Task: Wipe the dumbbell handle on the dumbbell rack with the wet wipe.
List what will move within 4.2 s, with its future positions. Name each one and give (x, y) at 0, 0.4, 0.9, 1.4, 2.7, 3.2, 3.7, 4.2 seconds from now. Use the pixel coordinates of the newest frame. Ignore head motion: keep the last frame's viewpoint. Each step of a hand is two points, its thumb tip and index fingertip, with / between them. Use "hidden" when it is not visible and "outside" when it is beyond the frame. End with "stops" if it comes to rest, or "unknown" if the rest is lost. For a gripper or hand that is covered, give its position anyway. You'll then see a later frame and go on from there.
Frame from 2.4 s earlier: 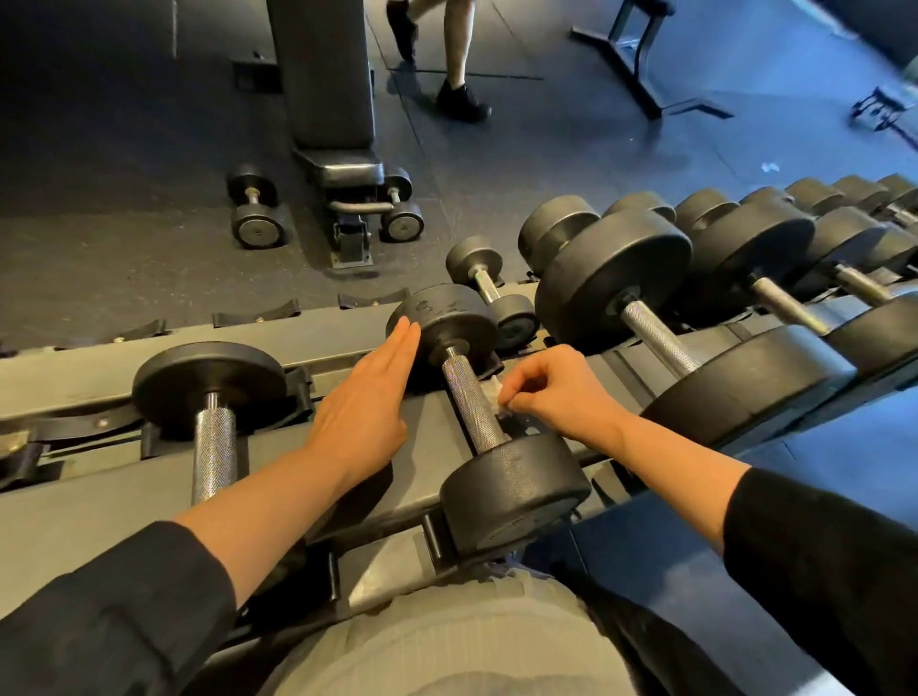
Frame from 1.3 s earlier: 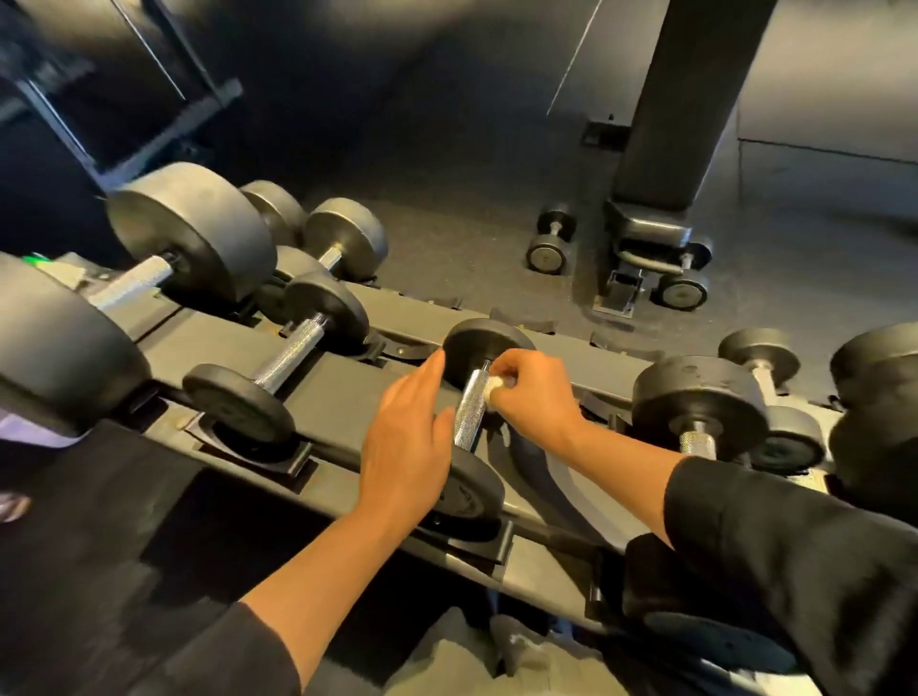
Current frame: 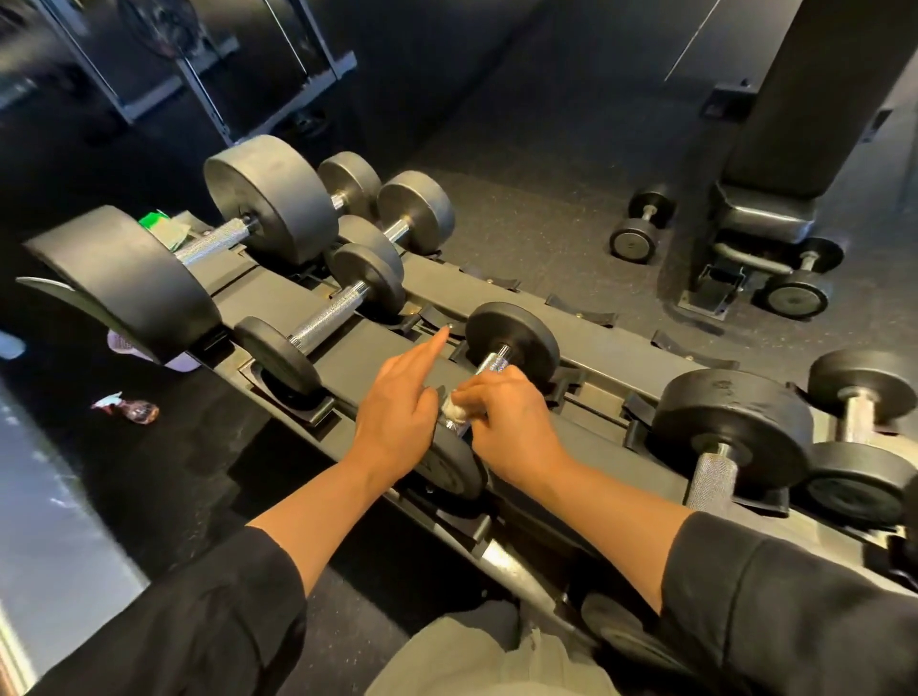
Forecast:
small crumpled white wet wipe: (455, 409) (488, 368) (460, 368) (463, 377) (442, 410) (524, 382) (466, 391) (369, 313)
left hand: (431, 387)/(447, 324) (463, 384)/(445, 300) (449, 352)/(486, 296) (452, 367)/(496, 302) (447, 348)/(492, 298) (437, 366)/(473, 307) (433, 380)/(464, 316) (310, 318)/(320, 275)
right hand: (472, 413)/(450, 390) (494, 373)/(482, 354) (467, 367)/(457, 354) (469, 375)/(467, 364) (446, 413)/(442, 403) (525, 381)/(530, 375) (469, 394)/(465, 393) (366, 316)/(369, 312)

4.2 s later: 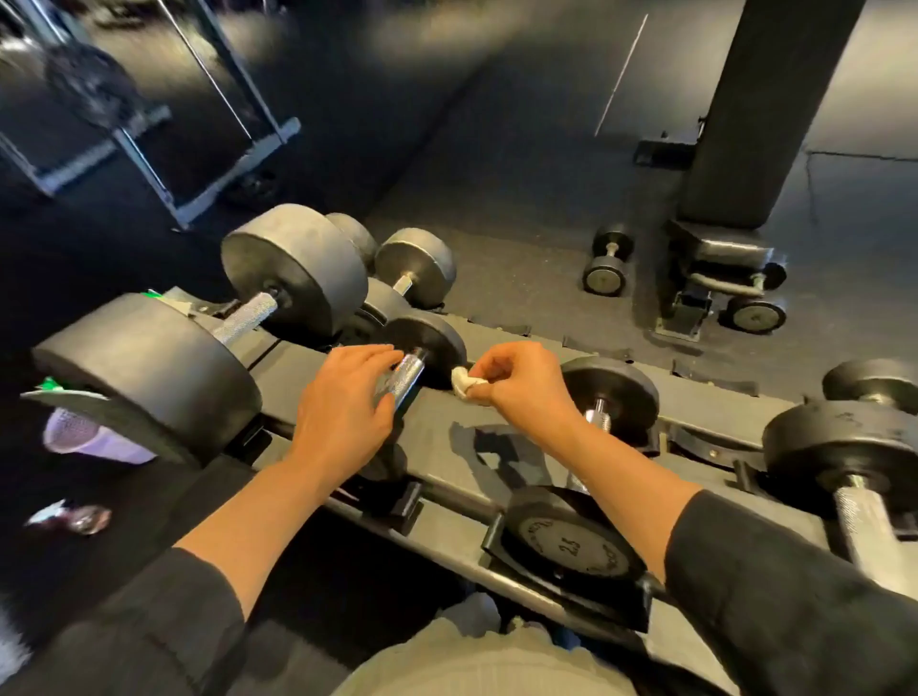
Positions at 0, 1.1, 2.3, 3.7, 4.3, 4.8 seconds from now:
small crumpled white wet wipe: (465, 382) (418, 370) (392, 361) (373, 398) (367, 332) (239, 296)
left hand: (390, 394)/(396, 347) (355, 375)/(370, 334) (366, 352)/(384, 315) (345, 377)/(341, 335) (328, 362)/(322, 317) (182, 283)/(182, 228)
right hand: (462, 386)/(465, 381) (412, 372)/(413, 367) (402, 371)/(385, 354) (380, 395)/(371, 385) (370, 333)/(363, 322) (244, 291)/(239, 283)

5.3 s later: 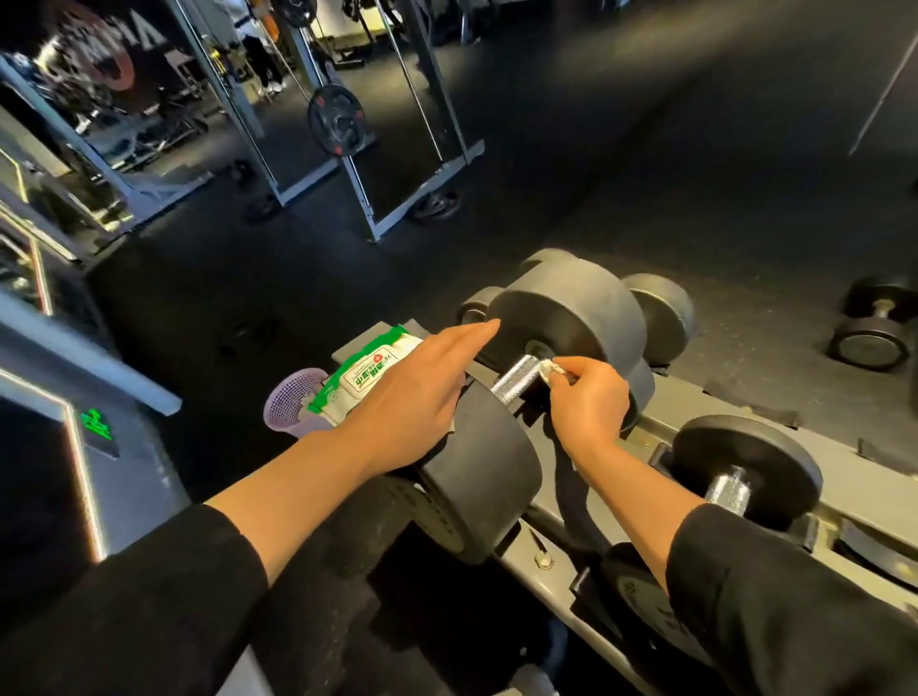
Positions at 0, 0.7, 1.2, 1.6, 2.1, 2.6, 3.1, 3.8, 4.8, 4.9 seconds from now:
small crumpled white wet wipe: (549, 370) (506, 406) (523, 367) (509, 355) (472, 377) (492, 367) (478, 358) (459, 339) (424, 262) (431, 260)
larger crumpled white wet wipe: hidden (447, 420) (441, 380) (436, 355) (446, 366) (454, 376) (462, 384) (450, 349) (440, 289) (446, 293)
left hand: (466, 382)/(496, 314) (471, 372)/(499, 326) (475, 368)/(501, 328) (447, 318)/(474, 279) (467, 343)/(486, 299) (478, 349)/(479, 299) (480, 356)/(475, 303) (464, 318)/(473, 295) (426, 241)/(433, 209) (427, 240)/(438, 208)
right hand: (560, 364)/(555, 357) (502, 411)/(508, 412) (525, 374)/(520, 361) (510, 357)/(509, 344) (479, 391)/(473, 384) (496, 364)/(489, 364) (486, 358)/(477, 352) (470, 339)/(459, 327) (422, 300)/(436, 279) (426, 304)/(443, 269)

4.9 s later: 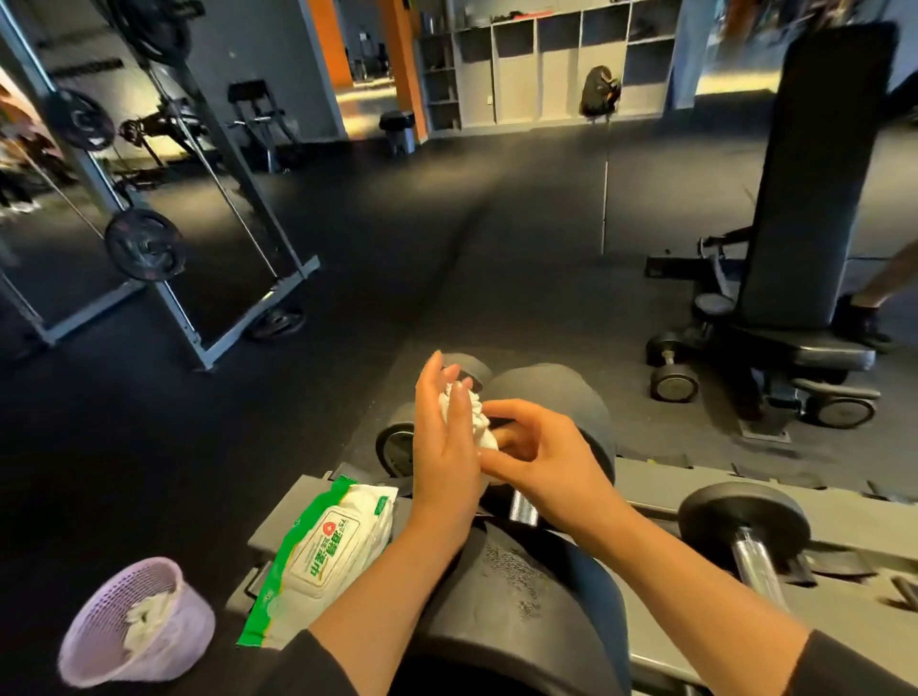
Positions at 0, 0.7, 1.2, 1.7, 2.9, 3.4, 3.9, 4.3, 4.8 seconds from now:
small crumpled white wet wipe: (459, 403) (500, 469) (507, 474) (509, 473) (463, 482) (462, 493) (459, 491) (479, 480) (553, 444)
larger crumpled white wet wipe: (486, 438) (579, 513) (552, 508) (540, 474) (495, 509) (500, 521) (513, 498) (533, 504) (678, 489)
left hand: (465, 383)/(445, 345) (540, 463)/(529, 408) (518, 472)/(541, 416) (518, 473)/(543, 417) (469, 476)/(469, 420) (472, 491)/(459, 429) (468, 488)/(459, 428) (492, 473)/(505, 418) (587, 442)/(600, 385)
right hand: (465, 455)/(468, 410) (582, 509)/(573, 491) (545, 511)/(546, 499) (547, 475)/(540, 457) (510, 509)/(493, 496) (507, 521)/(491, 519) (527, 503)/(513, 490) (548, 504)/(540, 494) (691, 494)/(678, 479)

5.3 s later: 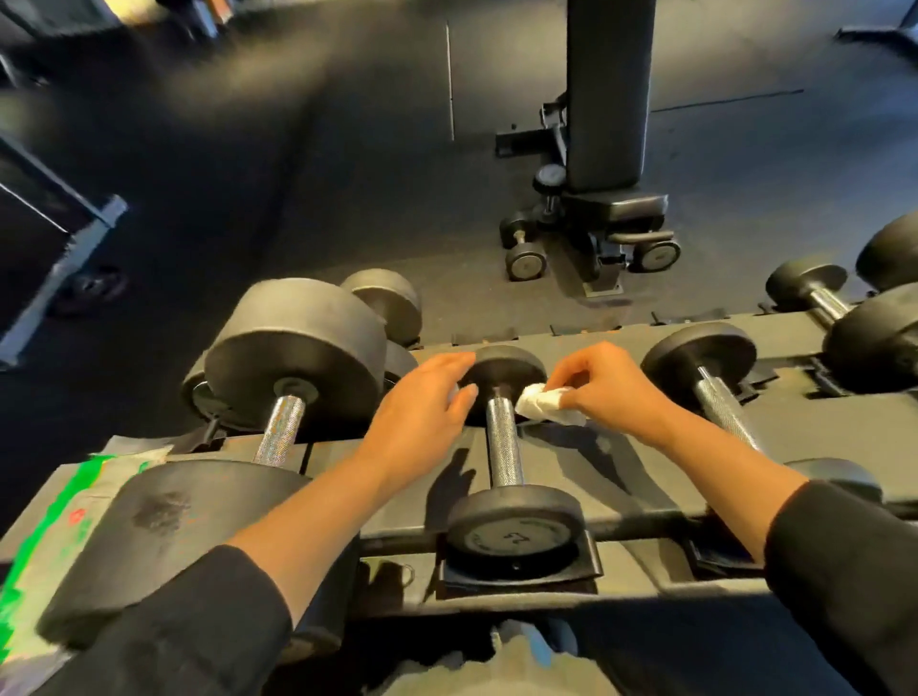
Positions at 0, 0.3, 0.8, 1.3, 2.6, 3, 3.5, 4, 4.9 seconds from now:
small crumpled white wet wipe: (344, 389) (394, 404) (470, 427) (463, 424) (431, 460) (433, 471) (448, 478) (453, 486) (458, 427)
larger crumpled white wet wipe: (546, 403) (532, 421) (537, 459) (507, 411) (487, 452) (480, 429) (491, 483) (500, 455) (564, 440)
left hand: (476, 381)/(481, 339) (486, 411)/(476, 368) (481, 411)/(478, 369) (474, 413)/(466, 371) (437, 447)/(426, 412) (436, 458)/(424, 420) (447, 462)/(423, 427) (452, 470)/(442, 446) (464, 413)/(445, 375)
right hand: (553, 399)/(542, 391) (535, 411)/(521, 407) (524, 460)/(524, 446) (512, 415)/(504, 405) (496, 443)/(470, 437) (493, 423)/(473, 416) (512, 475)/(491, 473) (524, 449)/(497, 454) (590, 424)/(572, 422)

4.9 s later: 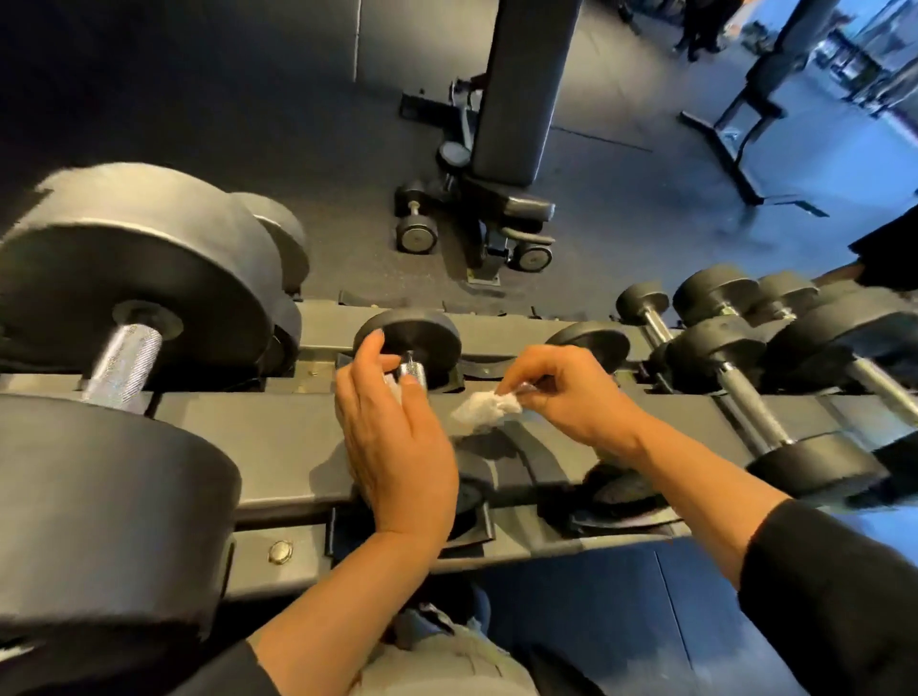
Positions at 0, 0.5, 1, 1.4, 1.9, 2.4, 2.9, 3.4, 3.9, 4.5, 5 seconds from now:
small crumpled white wet wipe: (392, 385) (588, 385) (594, 391) (553, 397) (581, 399) (590, 393) (620, 379) (606, 379) (594, 380) (593, 381) (716, 364)
larger crumpled white wet wipe: (485, 409) (619, 365) (585, 379) (613, 430) (616, 370) (612, 407) (627, 373) (609, 384) (613, 388) (639, 431) (722, 377)
left hand: (402, 369)/(383, 325) (598, 373)/(582, 334) (601, 380)/(588, 348) (559, 389)/(552, 365) (590, 390)/(582, 364) (601, 388)/(599, 362) (627, 370)/(630, 352) (614, 372)/(616, 357) (604, 373)/(604, 360) (601, 372)/(605, 361) (727, 357)/(725, 335)
right hand: (511, 396)/(496, 392) (641, 359)/(616, 345) (596, 387)/(571, 377) (635, 421)/(606, 424) (654, 372)/(625, 355) (627, 410)/(618, 403) (651, 369)/(635, 363) (618, 392)/(612, 384) (620, 384)/(616, 383) (632, 441)/(643, 438) (725, 385)/(733, 360)

